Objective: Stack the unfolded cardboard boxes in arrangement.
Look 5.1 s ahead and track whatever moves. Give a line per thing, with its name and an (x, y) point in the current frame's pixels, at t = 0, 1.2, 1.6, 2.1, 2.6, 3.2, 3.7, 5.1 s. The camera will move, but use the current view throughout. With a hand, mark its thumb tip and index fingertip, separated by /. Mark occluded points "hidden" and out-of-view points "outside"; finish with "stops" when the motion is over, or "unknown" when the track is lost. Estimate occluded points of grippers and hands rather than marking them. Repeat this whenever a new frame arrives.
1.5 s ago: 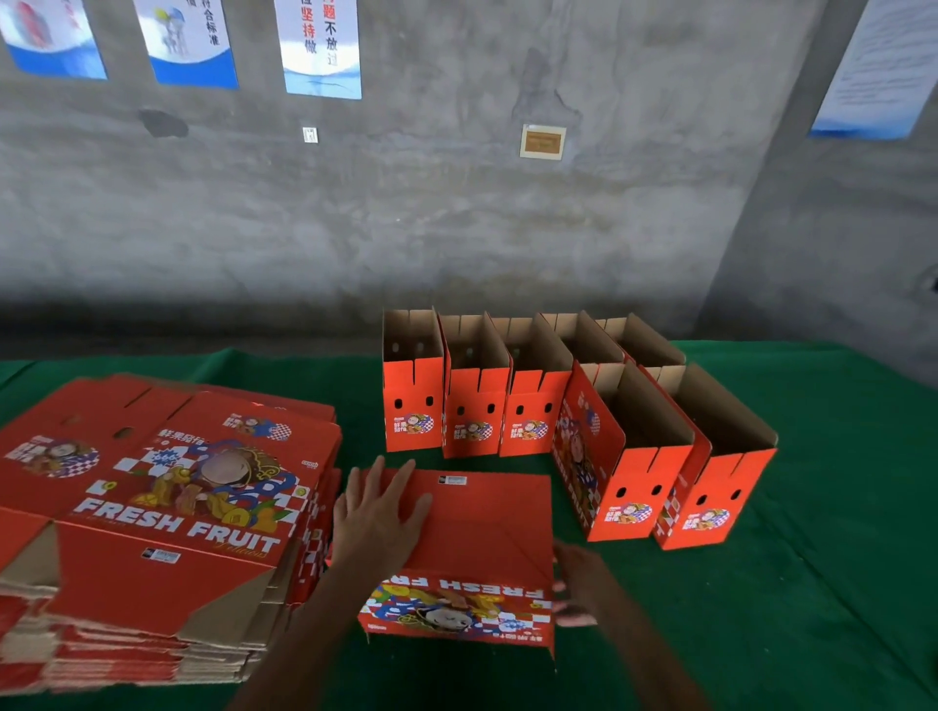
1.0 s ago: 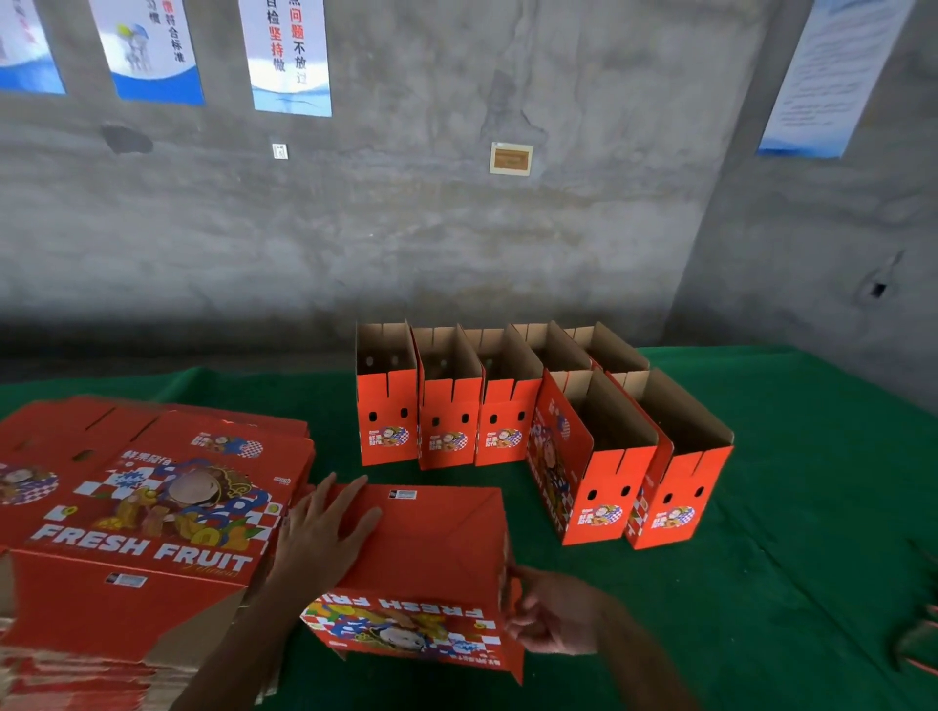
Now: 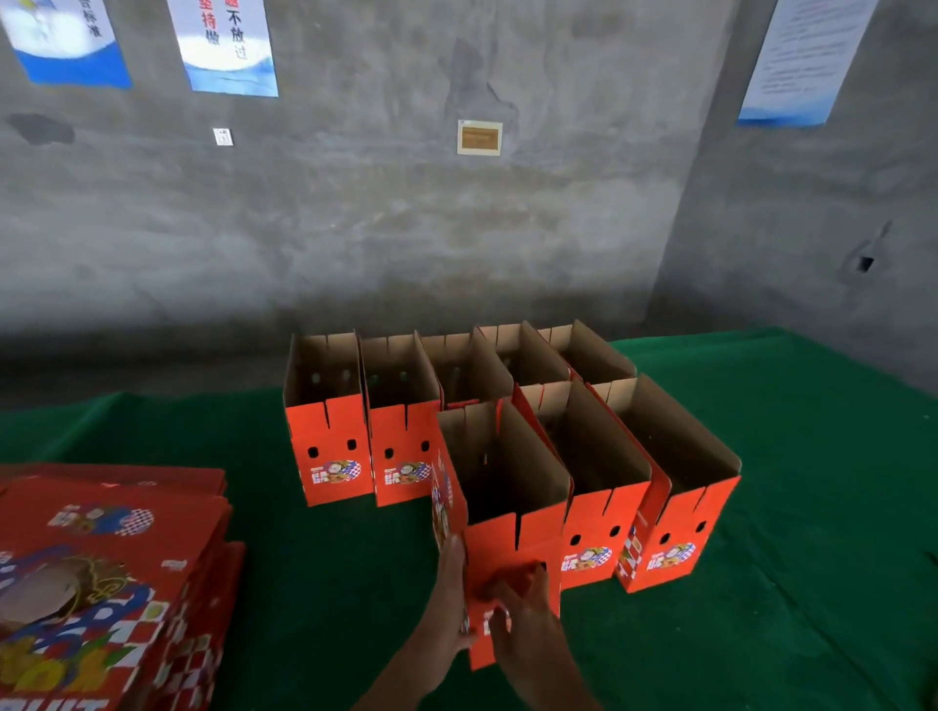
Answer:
red fresh fruit cardboard box: (498, 520) (491, 485) stops
red fresh fruit cardboard box: (73, 586) (73, 586) (60, 607) (129, 552) (286, 524) (370, 646) (363, 709) outside
left hand: (464, 533)/(465, 543) (59, 678)/(69, 627) outside outside outside (73, 634)/(69, 610) outside/(64, 670) (225, 710)/(260, 662)
right hand: (490, 612)/(477, 600) (174, 663)/(215, 593) outside outside/(132, 672) (355, 610)/(351, 607) (485, 565)/(473, 522) (468, 580)/(447, 595) (350, 672)/(387, 588)

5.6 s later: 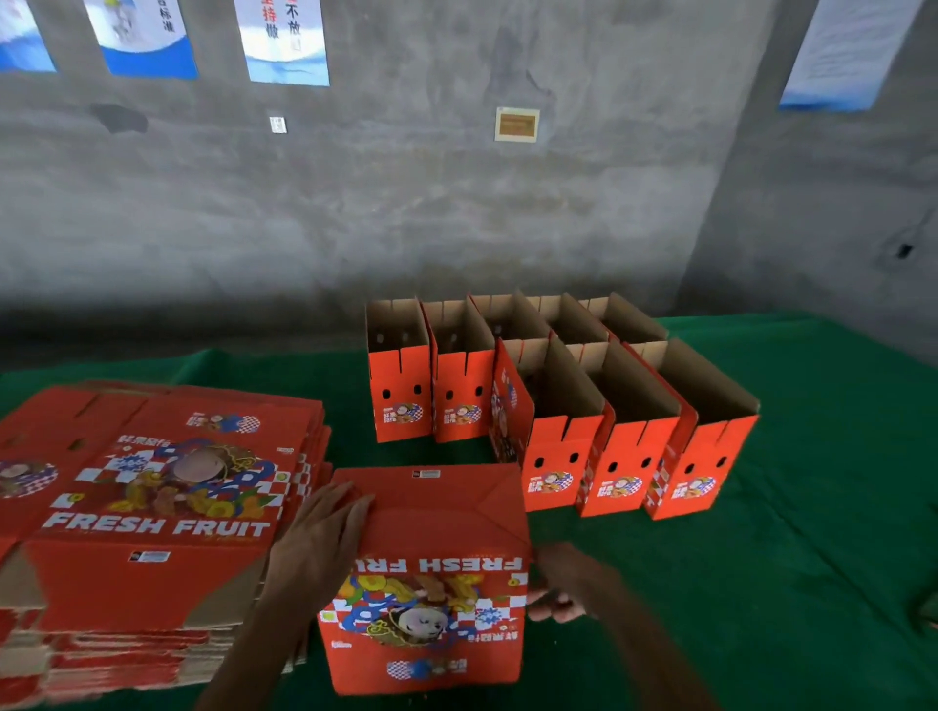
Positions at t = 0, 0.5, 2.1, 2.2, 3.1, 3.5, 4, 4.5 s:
red fresh fruit cardboard box: (425, 575) (397, 577) hidden (471, 390) (447, 442) stops
red fresh fruit cardboard box: (139, 491) (139, 491) (139, 491) (139, 491) (69, 499) (122, 447) (298, 403) (355, 431)
left hand: (360, 512)/(368, 490) (315, 517)/(330, 503) unknown
right hand: (525, 555)/(521, 585) (507, 555)/(490, 548) unknown

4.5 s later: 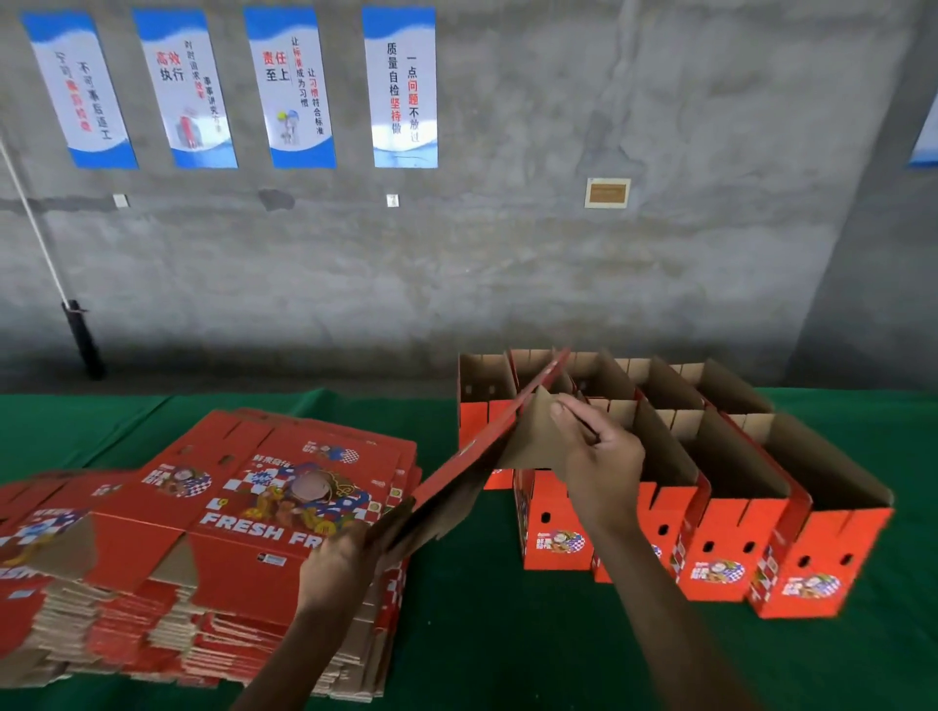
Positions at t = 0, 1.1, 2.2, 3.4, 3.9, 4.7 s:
red fresh fruit cardboard box: (469, 469) (501, 560) (623, 662) (621, 656) (625, 657) (619, 670)
left hand: (380, 536)/(368, 535) (359, 465)/(373, 478) (538, 562)/(524, 520) (553, 567)/(566, 530) (569, 564)/(579, 556) (554, 564)/(565, 546)
right hand: (560, 409)/(562, 391) (659, 388)/(651, 380) (749, 514)/(720, 527) (698, 523)/(679, 535) (685, 587)/(702, 554) (663, 610)/(679, 564)

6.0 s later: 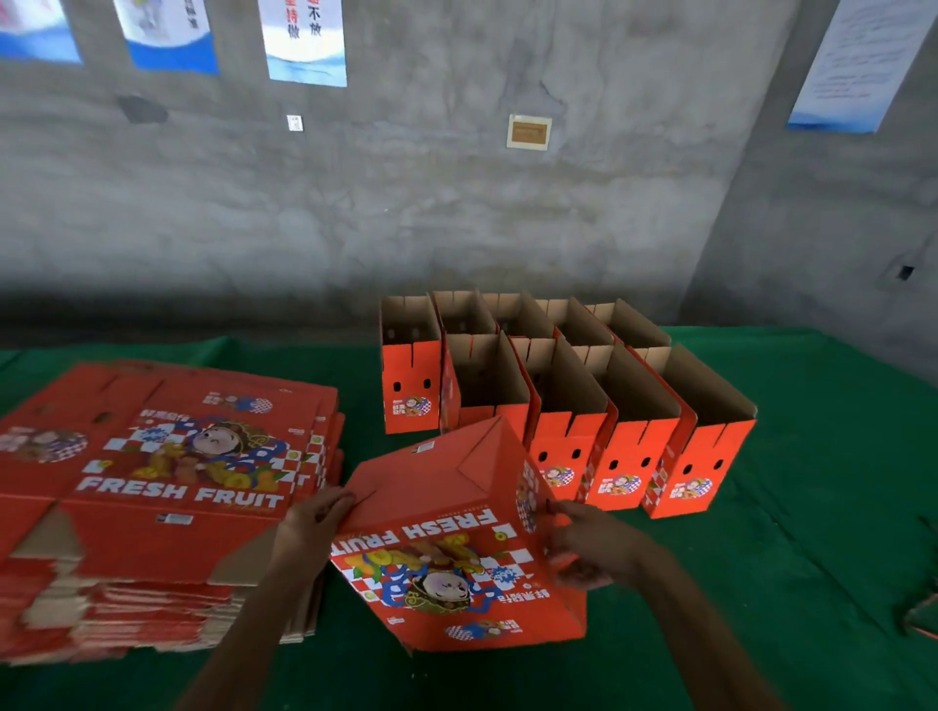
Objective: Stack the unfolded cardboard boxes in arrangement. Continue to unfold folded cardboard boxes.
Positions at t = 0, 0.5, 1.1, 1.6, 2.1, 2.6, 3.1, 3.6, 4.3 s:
red fresh fruit cardboard box: (454, 540) (441, 482) (374, 355) (405, 434) (415, 409) (405, 389) (403, 420) stops
red fresh fruit cardboard box: (161, 469) (161, 469) (161, 469) (161, 469) (161, 469) (161, 469) (171, 471) (185, 453) (288, 399)
left hand: (348, 501)/(356, 496) (318, 527)/(305, 469) (332, 428)/(339, 425) (364, 456)/(389, 445) (379, 423)/(391, 432) (381, 404)/(385, 413) (177, 504)/(114, 488) (94, 594)/(106, 529) (138, 491)/(160, 487)
right hand: (540, 536)/(536, 512) (512, 418)/(497, 394) (401, 412)/(370, 388) (400, 530)/(397, 499) (399, 515)/(399, 482) (400, 474)/(401, 470) (269, 527)/(277, 532) (247, 499)/(257, 472) (397, 351)/(407, 327)

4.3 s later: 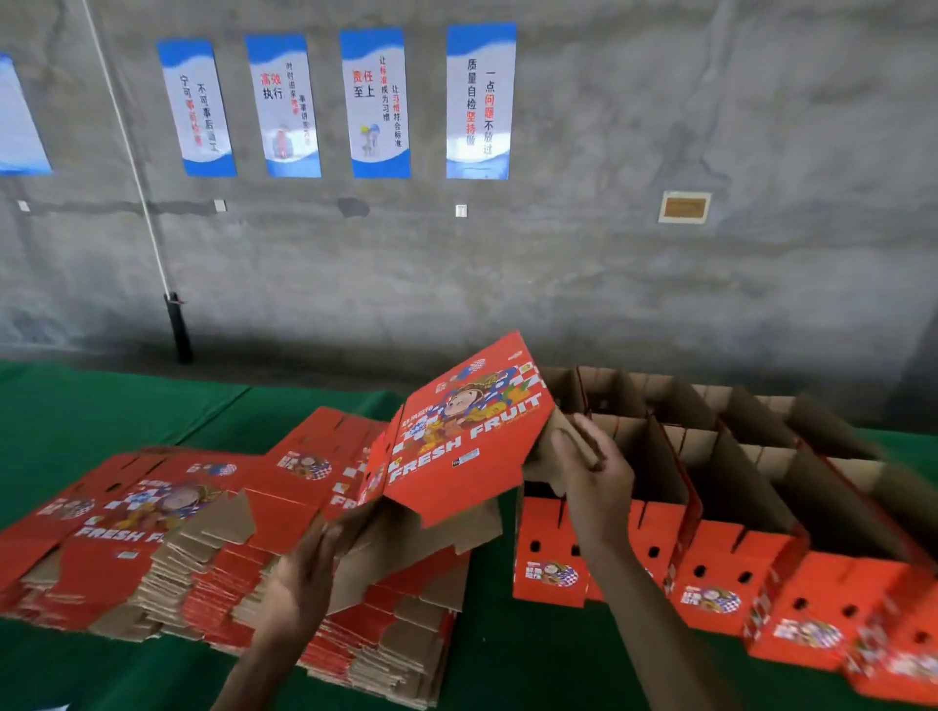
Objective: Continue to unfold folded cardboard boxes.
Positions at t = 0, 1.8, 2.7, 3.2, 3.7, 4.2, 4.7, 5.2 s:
red fresh fruit cardboard box: (447, 462) (604, 651) (654, 644) (672, 659) (691, 683) (687, 686) (692, 698) (681, 705)
left hand: (338, 527)/(350, 526) (462, 495)/(518, 512) (595, 568)/(568, 518) (652, 618)/(614, 546) (675, 622)/(641, 557) (663, 613)/(649, 570) (639, 597)/(633, 594) (659, 615)/(625, 558)
right hand: (561, 437)/(571, 414) (797, 581)/(819, 579) (790, 571)/(761, 556) (793, 581)/(770, 595) (823, 590)/(783, 593) (766, 633)/(774, 596) (718, 651)/(741, 629) (809, 600)/(791, 629)

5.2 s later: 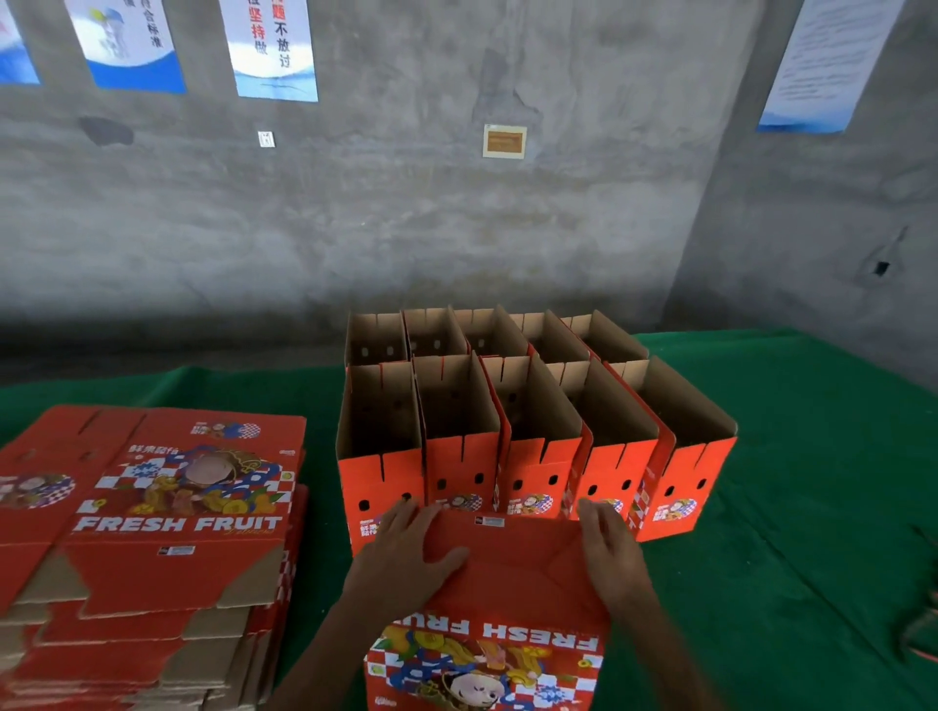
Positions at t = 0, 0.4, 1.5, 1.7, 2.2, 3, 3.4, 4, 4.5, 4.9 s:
red fresh fruit cardboard box: (491, 616) (447, 609) (441, 464) (442, 390) (566, 303) (715, 326) (672, 296) (623, 286) stops
left hand: (464, 546)/(437, 498) (412, 528)/(387, 493) (306, 443)/(293, 403) (342, 410)/(340, 377) (525, 344)/(511, 315) (698, 350)/(698, 319) (670, 306)/(650, 295) (607, 298)/(599, 286) (556, 313)/(565, 295) (382, 405)/(391, 390)
right hand: (578, 496)/(570, 522) (550, 605)/(552, 630) (574, 422)/(546, 398) (534, 434)/(503, 403) (553, 416)/(551, 390) (704, 382)/(712, 372) (668, 342)/(674, 326) (616, 326)/(621, 304) (601, 339)/(606, 320) (442, 398)/(444, 376)

